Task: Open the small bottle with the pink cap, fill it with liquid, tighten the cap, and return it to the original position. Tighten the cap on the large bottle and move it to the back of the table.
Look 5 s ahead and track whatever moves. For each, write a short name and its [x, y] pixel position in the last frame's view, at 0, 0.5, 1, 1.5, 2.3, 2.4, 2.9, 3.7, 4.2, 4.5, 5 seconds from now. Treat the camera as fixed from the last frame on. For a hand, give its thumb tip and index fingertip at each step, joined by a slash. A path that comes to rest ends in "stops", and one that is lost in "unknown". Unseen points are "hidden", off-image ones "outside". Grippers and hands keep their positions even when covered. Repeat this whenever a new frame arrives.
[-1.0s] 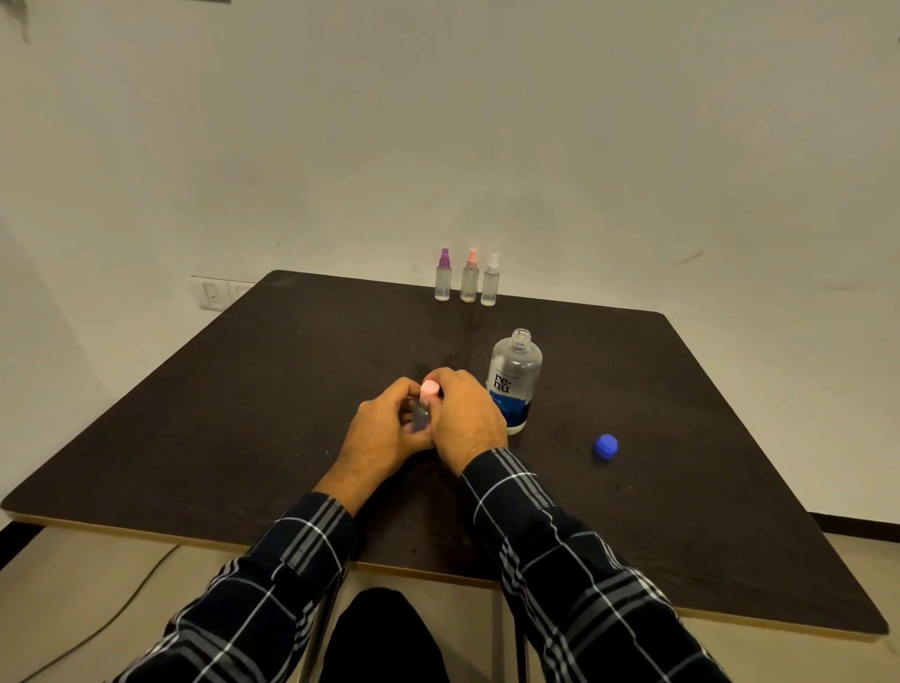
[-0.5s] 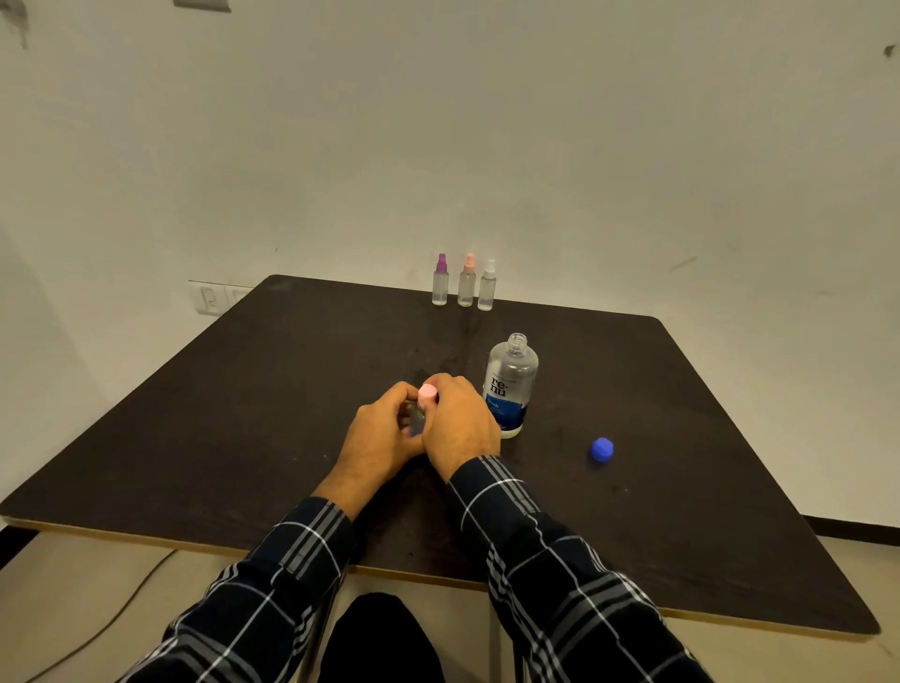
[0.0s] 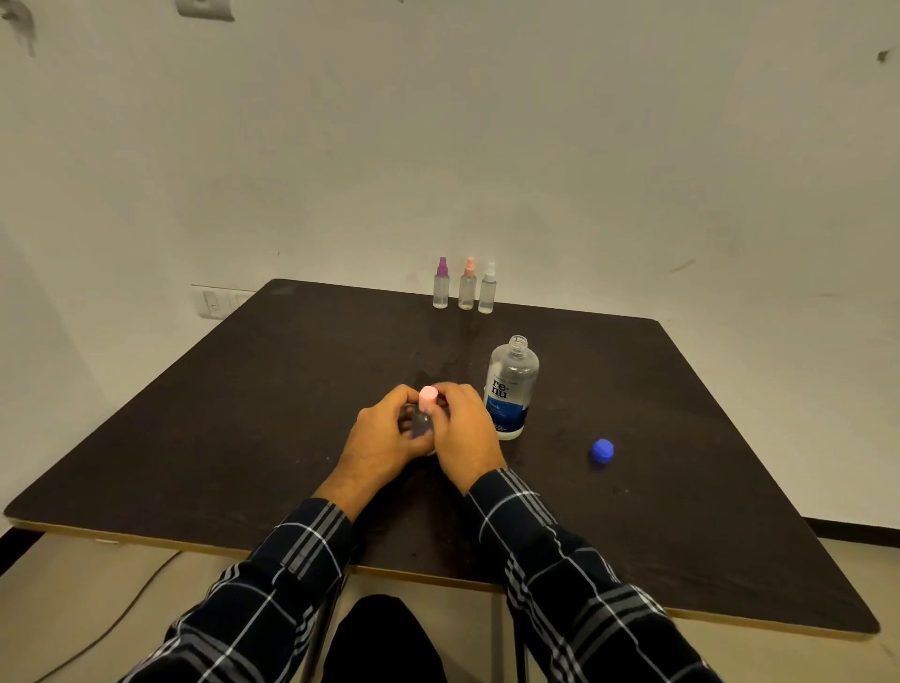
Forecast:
small clear bottle with pink cap and purple label: [423, 415] [473, 418] [590, 340] [548, 308] [517, 292] stops
large clear bottle with blue label: [510, 390] [510, 390] [512, 385] [489, 340] [481, 322] [481, 322] [481, 323] [481, 395] stops
blue bottle cap: [602, 451] [602, 451] [602, 451] [602, 451] [602, 451] [602, 451] [602, 451] [544, 370] [487, 344] stops
left hand: [441, 433]/[432, 409] [453, 385]/[462, 385] [526, 413]/[504, 360] [490, 373]/[491, 335] [482, 353]/[480, 320] [482, 354]/[480, 320] [483, 352]/[480, 321] [494, 421]/[480, 384] stops
right hand: [432, 402]/[432, 388] [451, 442]/[468, 412] [574, 362]/[596, 341] [540, 327]/[549, 307] [511, 309]/[521, 294] [510, 308]/[521, 295] [536, 317]/[539, 310] [539, 387]/[540, 362] [493, 351]/[478, 329] [486, 353]/[471, 334] [471, 352]/[486, 335]

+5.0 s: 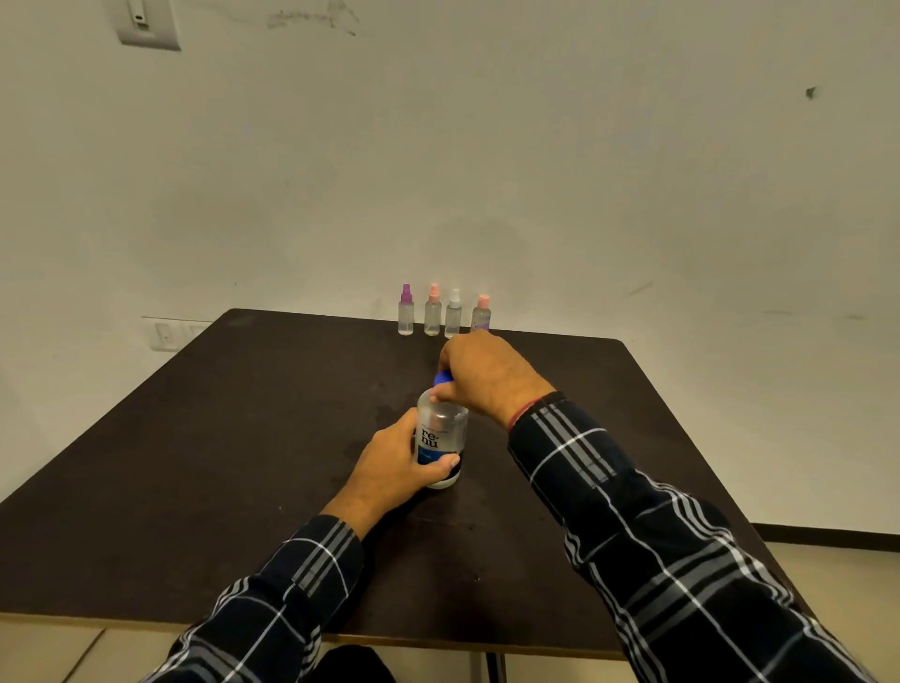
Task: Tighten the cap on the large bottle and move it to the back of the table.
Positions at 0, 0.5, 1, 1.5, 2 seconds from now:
large clear bottle with blue label: [442, 435] [439, 436] [443, 434] [470, 419] [550, 333]
blue bottle cap: [444, 382] [444, 382] [446, 383] [474, 372] [558, 296]
left hand: [455, 459]/[441, 414] [456, 459]/[441, 415] [450, 471]/[440, 428] [477, 454]/[472, 413] [408, 318]/[395, 299]
right hand: [429, 391]/[444, 371] [416, 390]/[450, 379] [423, 447]/[445, 420] [452, 432]/[472, 399] [534, 336]/[556, 324]

